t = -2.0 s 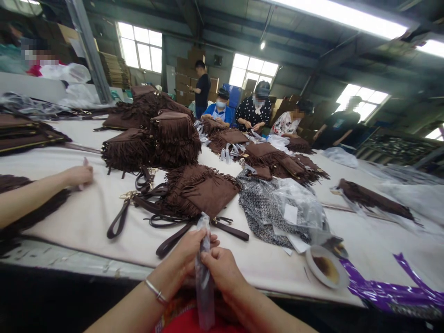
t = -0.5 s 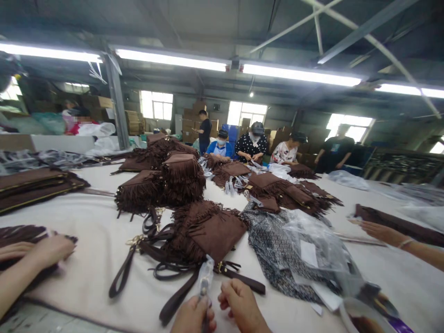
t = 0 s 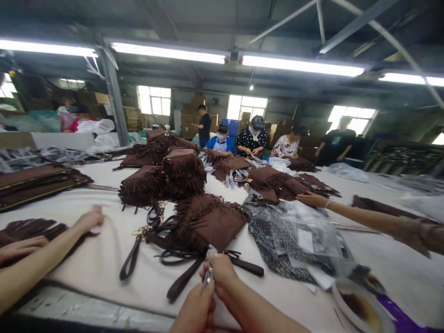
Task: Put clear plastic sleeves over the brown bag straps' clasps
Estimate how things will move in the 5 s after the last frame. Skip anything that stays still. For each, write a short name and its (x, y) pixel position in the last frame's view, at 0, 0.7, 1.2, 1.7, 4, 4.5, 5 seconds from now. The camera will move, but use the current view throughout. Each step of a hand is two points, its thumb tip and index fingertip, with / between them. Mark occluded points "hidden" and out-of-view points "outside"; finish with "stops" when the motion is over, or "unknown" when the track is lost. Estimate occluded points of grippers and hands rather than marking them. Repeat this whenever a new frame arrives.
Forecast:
long clear plastic strap sleeve: (209, 273) (212, 281) (207, 296) (200, 305) hidden hidden hidden
left hand: (220, 283)/(217, 296) (216, 280)/(216, 297) (209, 285)/(209, 304) (207, 302)/(207, 316) unknown

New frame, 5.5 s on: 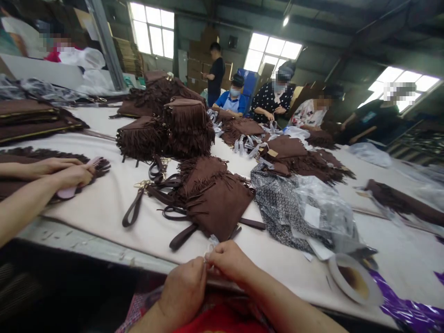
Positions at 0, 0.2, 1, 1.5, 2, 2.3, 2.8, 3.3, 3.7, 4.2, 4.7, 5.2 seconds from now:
long clear plastic strap sleeve: (210, 252) (209, 253) (206, 256) (206, 259) (206, 258) (203, 259) (203, 258) (205, 255) (204, 254) (205, 257) (203, 261) (203, 260)
left hand: (201, 268)/(203, 275) (199, 271)/(202, 277) (199, 270)/(200, 277) (200, 272)/(200, 280) (201, 269)/(200, 276) (202, 265)/(198, 255) (201, 267)/(198, 255) (199, 269)/(203, 263) (198, 262)/(201, 263) (200, 260)/(201, 266) (201, 260)/(199, 273) (198, 269)/(195, 287)
right hand: (208, 257)/(210, 268) (208, 262)/(212, 269) (205, 264)/(200, 273) (209, 271)/(197, 248) (211, 291)/(212, 243) (211, 298)/(213, 250) (208, 301)/(214, 250) (209, 303)/(214, 256) (219, 268)/(220, 284) (210, 268)/(214, 274) (201, 265)/(206, 270) (194, 272)/(199, 279)

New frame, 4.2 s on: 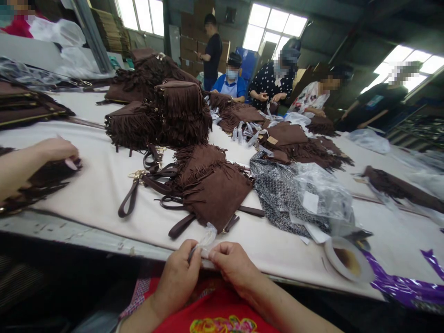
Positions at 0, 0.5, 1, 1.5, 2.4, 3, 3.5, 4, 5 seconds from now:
long clear plastic strap sleeve: (204, 244) (202, 248) (202, 247) (192, 255) (187, 258) (187, 257) (194, 253) (201, 249) (199, 239)
left hand: (199, 248)/(200, 253) (200, 248)/(198, 260) (197, 256)/(195, 273) (185, 272)/(189, 277) (183, 279)/(191, 257) (184, 264)/(186, 273) (192, 253)/(191, 272) (196, 256)/(196, 269) (187, 252)/(187, 251)
right hand: (209, 254)/(214, 260) (200, 252)/(206, 256) (193, 259)/(198, 265) (186, 247)/(183, 245) (182, 250)/(187, 253) (188, 253)/(190, 257) (198, 270)/(190, 268) (207, 239)/(207, 256) (232, 245)/(227, 234)

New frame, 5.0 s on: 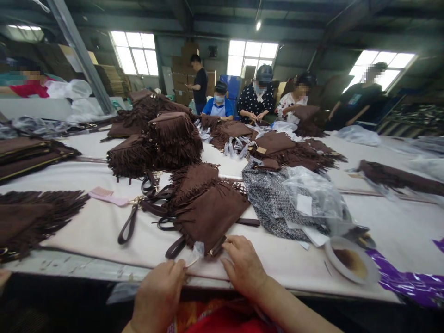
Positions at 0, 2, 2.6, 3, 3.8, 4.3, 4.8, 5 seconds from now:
brown fringed bag with wrist strap: (212, 213) hidden hidden (213, 197) (207, 199) (210, 198) stops
long clear plastic strap sleeve: (194, 256) hidden hidden (199, 228) (192, 229) stops
small clear plastic wrap piece: hidden hidden (308, 200) (252, 231) (230, 264) (227, 270) (224, 270) (223, 261)
right hand: (225, 258)/(220, 247) (310, 199)/(306, 199) (319, 200)/(316, 198) (251, 227)/(254, 233) (228, 246)/(229, 253) (224, 256)/(224, 260) (221, 253)/(220, 255) (216, 239)/(221, 253)

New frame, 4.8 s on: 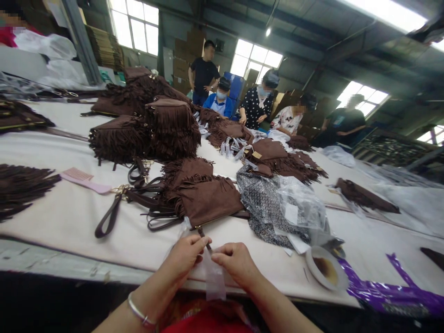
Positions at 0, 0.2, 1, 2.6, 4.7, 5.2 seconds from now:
long clear plastic strap sleeve: (184, 231) (183, 231) (138, 277) (132, 278) hidden (189, 227)
small clear plastic wrap piece: (215, 275) (215, 266) (202, 254) (201, 253) hidden (202, 234)
left hand: (212, 237)/(209, 247) (210, 239)/(206, 250) (191, 232)/(196, 235) (195, 233)/(194, 245) unknown
right hand: (213, 256)/(211, 259) (210, 242)/(213, 257) (201, 226)/(207, 240) (209, 235)/(199, 226) (341, 225)/(339, 233) (350, 244)/(350, 256)

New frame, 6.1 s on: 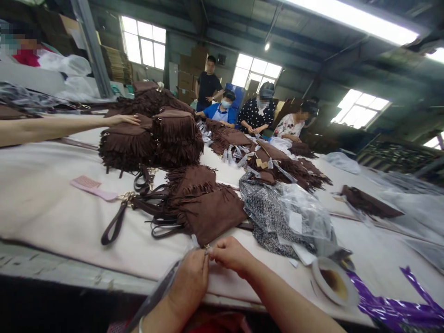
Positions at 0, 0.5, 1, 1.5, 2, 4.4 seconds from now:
brown fringed bag with wrist strap: (214, 213) (214, 213) (216, 214) (215, 213) (210, 216) (280, 144)
long clear plastic strap sleeve: (161, 289) (159, 294) (163, 288) (168, 281) (165, 290) hidden

